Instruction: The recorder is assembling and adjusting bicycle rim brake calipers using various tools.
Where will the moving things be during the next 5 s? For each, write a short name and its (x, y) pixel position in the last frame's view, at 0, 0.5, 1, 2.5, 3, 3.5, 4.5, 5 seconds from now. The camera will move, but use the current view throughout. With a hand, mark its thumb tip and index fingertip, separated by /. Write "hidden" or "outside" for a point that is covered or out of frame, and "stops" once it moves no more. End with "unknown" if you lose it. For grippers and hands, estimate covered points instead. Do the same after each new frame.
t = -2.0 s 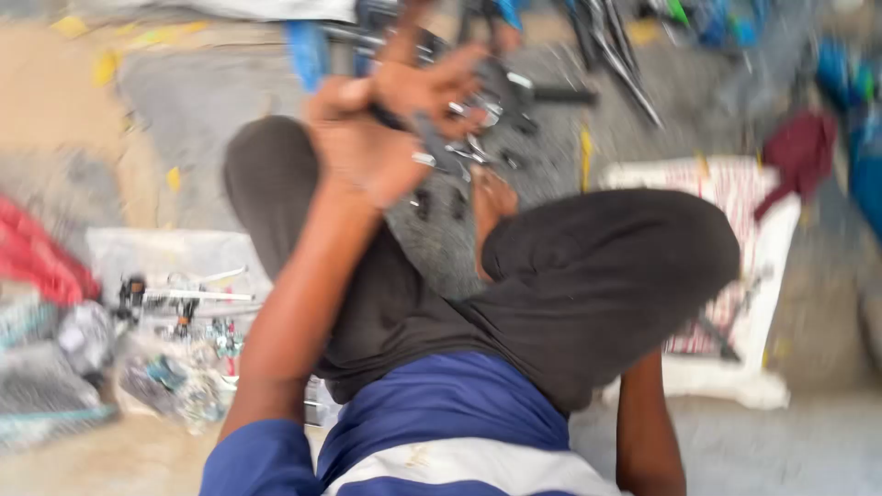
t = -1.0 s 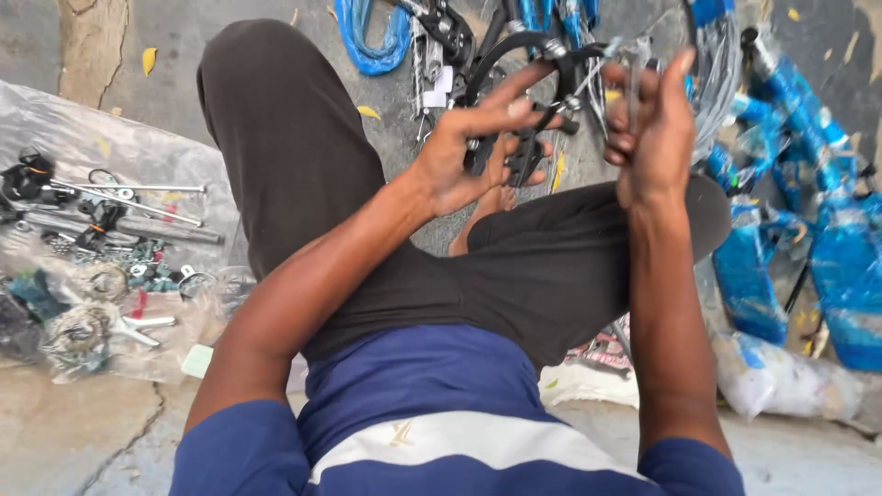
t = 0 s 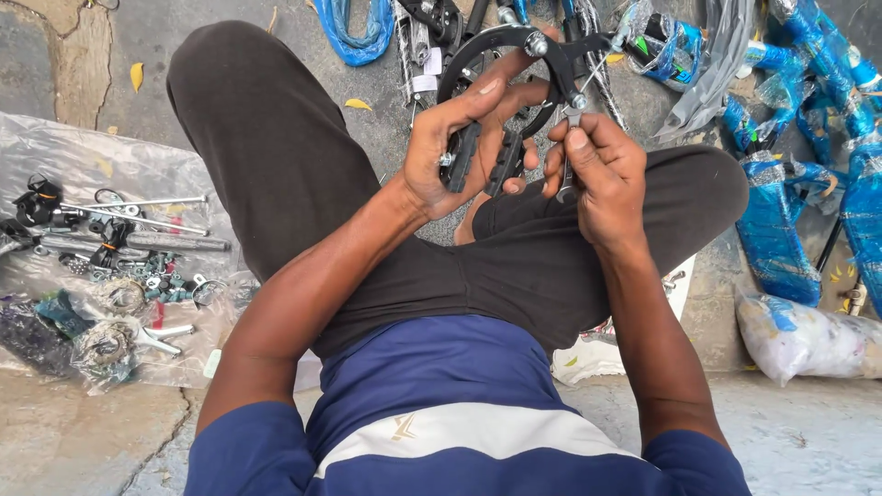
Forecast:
black rim brake caliper: (513, 85) (509, 91) (507, 105) (511, 105) (522, 116) (509, 100) (526, 121) (523, 123)
small silver open-end wrench: (571, 149) (568, 151) (588, 142) (611, 100) (669, 54) (665, 77) (657, 125) (667, 112)
left hand: (486, 83)/(539, 39) (469, 70)/(546, 61) (475, 69)/(546, 87) (494, 94)/(525, 80) (520, 122)/(536, 97) (498, 102)/(525, 76) (523, 151)/(546, 91) (524, 151)/(549, 89)
right hand: (577, 130)/(555, 134) (568, 138)/(554, 135) (564, 135)/(574, 118) (567, 100)/(582, 55) (648, 53)/(628, 69) (572, 143)/(565, 107) (630, 100)/(622, 92) (622, 100)/(622, 98)

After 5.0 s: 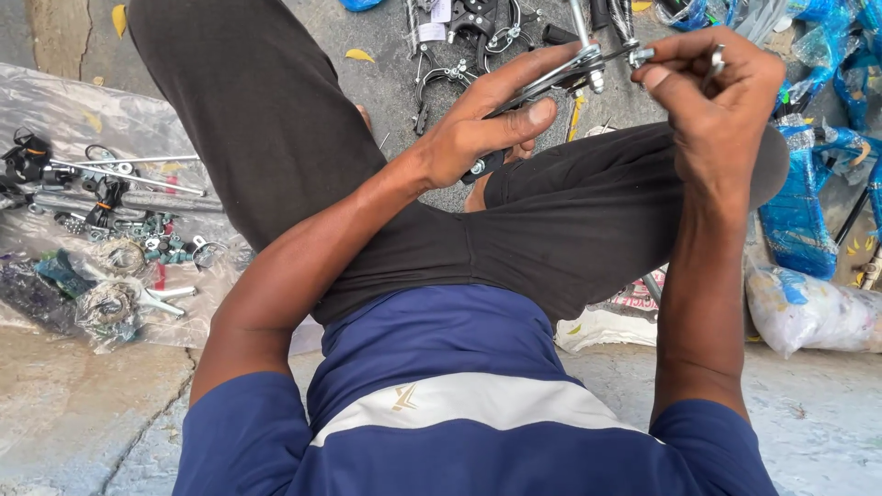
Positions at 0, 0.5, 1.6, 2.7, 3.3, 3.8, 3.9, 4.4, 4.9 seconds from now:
black rim brake caliper: (549, 83) (552, 87) (555, 97) (550, 98) (533, 76) (526, 77) (528, 76) (523, 76) (527, 82)
small silver open-end wrench: (708, 77) (672, 101) (669, 94) (675, 102) (691, 27) (648, 35) (636, 38) (619, 43) (616, 55)
left hand: (548, 115)/(579, 45) (551, 122)/(585, 52) (555, 128)/(585, 57) (554, 132)/(585, 60) (536, 93)/(564, 43) (540, 85)/(566, 51) (538, 82)/(571, 46) (532, 90)/(567, 59) (535, 93)/(566, 60)
right hand: (659, 61)/(658, 59) (670, 28)/(637, 48) (700, 19)/(626, 64) (663, 45)/(651, 72) (670, 48)/(692, 30) (634, 51)/(594, 27) (632, 48)/(609, 37) (643, 46)/(597, 40) (635, 69)/(610, 59)

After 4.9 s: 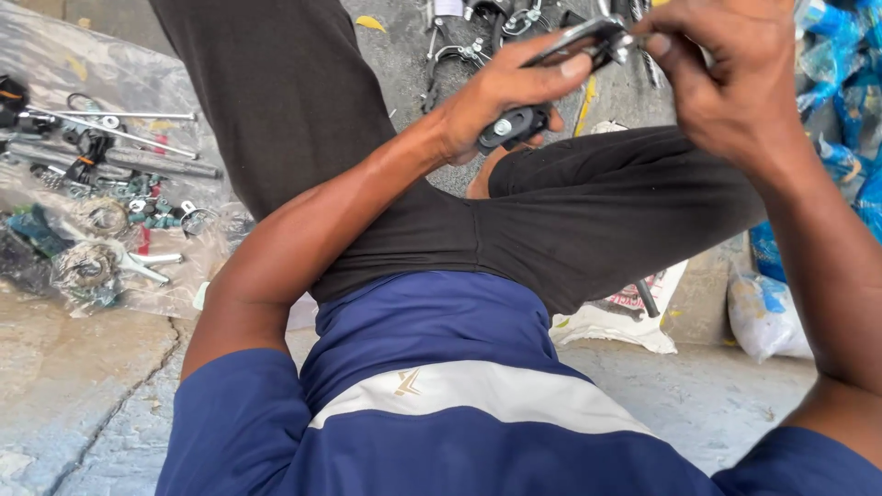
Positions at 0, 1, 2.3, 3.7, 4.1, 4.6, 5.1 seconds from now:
black rim brake caliper: (562, 58) (569, 60) (596, 75) (598, 61) (613, 82) (609, 88) (612, 109)
small silver open-end wrench: (661, 36) (671, 31) (631, 108) (672, 94) (622, 133) (685, 103) (637, 138)
left hand: (574, 69)/(603, 38) (587, 77)/(618, 14) (599, 110)/(615, 35) (593, 88)/(613, 21) (605, 110)/(634, 34) (602, 120)/(633, 52) (593, 152)/(634, 59)
right hand: (680, 52)/(655, 39) (698, 65)/(694, 54) (623, 72)/(626, 78) (673, 97)/(678, 82) (657, 89)/(664, 83) (674, 87)/(682, 74) (680, 114)/(638, 125)

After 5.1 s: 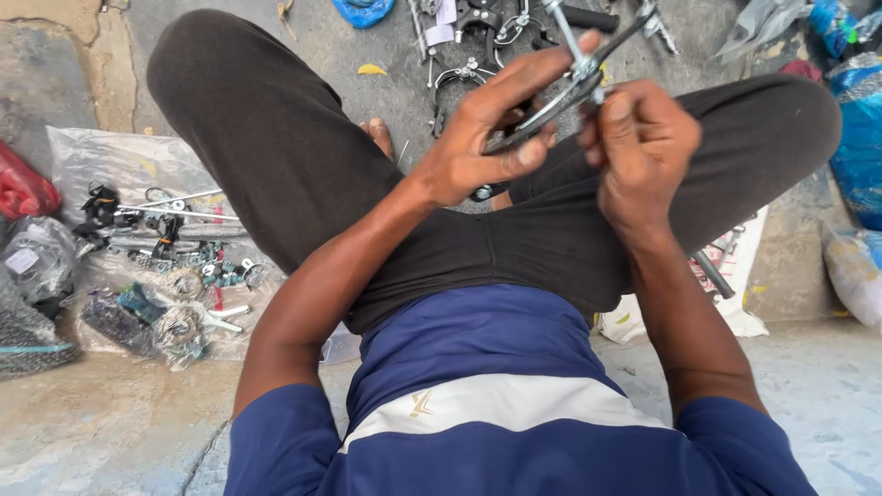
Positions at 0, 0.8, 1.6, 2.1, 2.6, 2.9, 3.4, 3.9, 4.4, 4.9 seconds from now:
black rim brake caliper: (557, 102) (488, 236) (481, 183) (490, 221) (488, 227) (486, 225) (480, 229) (478, 229) (491, 227) (487, 227)
small silver open-end wrench: (601, 121) (572, 190) (507, 178) (539, 186) (527, 192) (530, 192) (546, 182) (529, 202) (532, 193) (549, 194)
left hand: (541, 148)/(573, 48) (503, 175)/(519, 205) (473, 153)/(491, 146) (537, 241)/(517, 203) (527, 242)/(512, 214) (522, 239)/(511, 202) (471, 166)/(509, 191) (474, 169)/(511, 192) (485, 171)/(520, 194) (485, 174)/(519, 196)
right hand: (634, 89)/(602, 107) (523, 234)/(522, 216) (505, 169)/(502, 172) (534, 202)/(544, 184) (520, 208)/(518, 191) (529, 202)/(520, 179) (532, 203)/(531, 178) (515, 210)/(527, 197) (567, 186)/(529, 177) (573, 207)/(555, 195)

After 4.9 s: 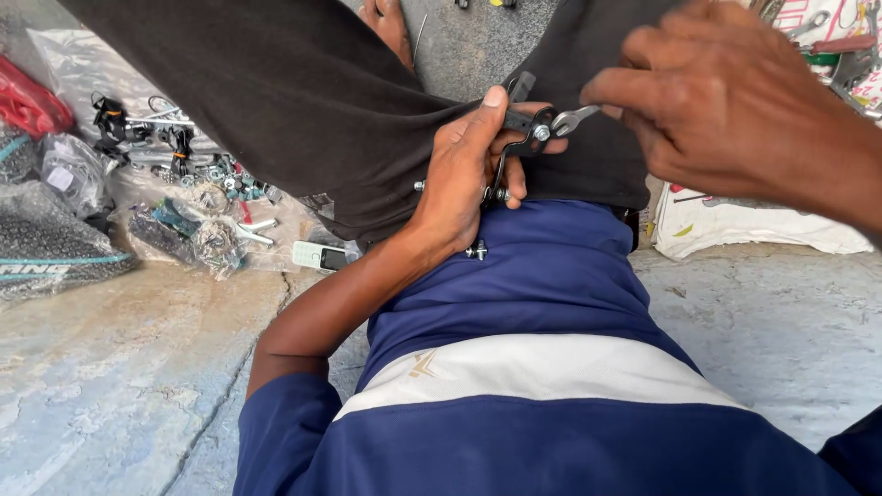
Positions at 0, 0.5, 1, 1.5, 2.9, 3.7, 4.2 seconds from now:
black rim brake caliper: (502, 163) (510, 169) (511, 165) (516, 165) (511, 155) (537, 158) (506, 152)
small silver open-end wrench: (590, 112) (563, 130) (594, 126) (587, 125) (590, 134) (554, 114) (562, 139)
left hand: (494, 91)/(550, 113) (508, 92)/(554, 130) (509, 92)/(559, 122) (524, 97)/(565, 129) (514, 88)/(551, 124) (521, 94)/(528, 38) (493, 71)/(522, 107)
right hand: (624, 130)/(600, 111) (615, 127)/(595, 103) (612, 124)/(620, 113) (602, 126)/(609, 107) (579, 144)/(612, 126) (534, 152)/(546, 115) (567, 147)/(562, 139)

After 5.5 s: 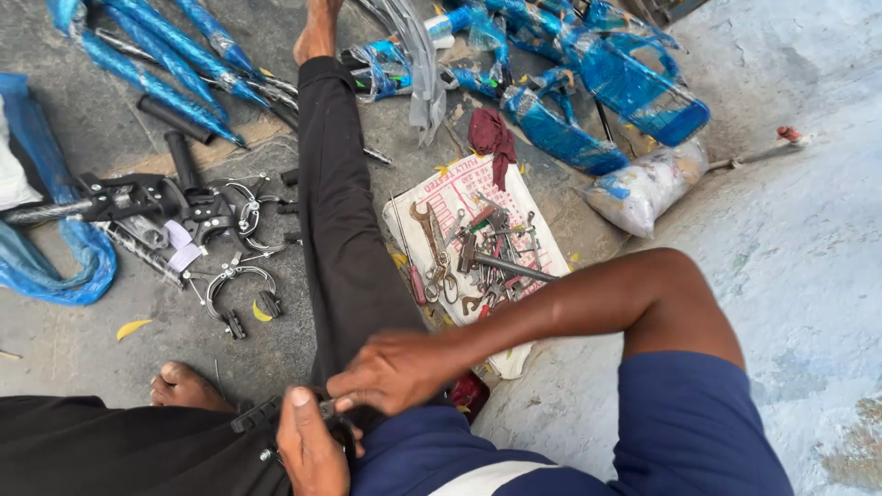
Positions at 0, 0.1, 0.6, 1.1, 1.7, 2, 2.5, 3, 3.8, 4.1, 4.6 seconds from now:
black rim brake caliper: (296, 420) (302, 420) (245, 409) (267, 435) (293, 412) (285, 425) (294, 417) (291, 421) (299, 421) (301, 416) (306, 413)
small silver open-end wrench: (339, 404) (330, 404) (279, 404) (274, 418) (306, 394) (316, 397) (314, 388) (320, 331) (335, 399) (314, 378) (332, 376)
left hand: (295, 391)/(332, 395) (296, 389)/(336, 385) (208, 403)/(268, 378) (187, 424)/(272, 381) (237, 407)/(310, 376) (229, 417)/(307, 381) (293, 410)/(301, 375) (236, 412)/(307, 372) (242, 407)/(315, 379) (253, 401)/(324, 377) (264, 397)/(328, 372)
right hand: (338, 406)/(348, 408) (346, 408)/(345, 397) (290, 414)/(277, 394) (280, 428)/(253, 412) (310, 406)/(295, 389) (312, 398)/(294, 389) (311, 389)/(292, 378) (326, 330)/(314, 323) (349, 394)/(340, 389) (335, 358)/(313, 359) (344, 360)/(342, 354)

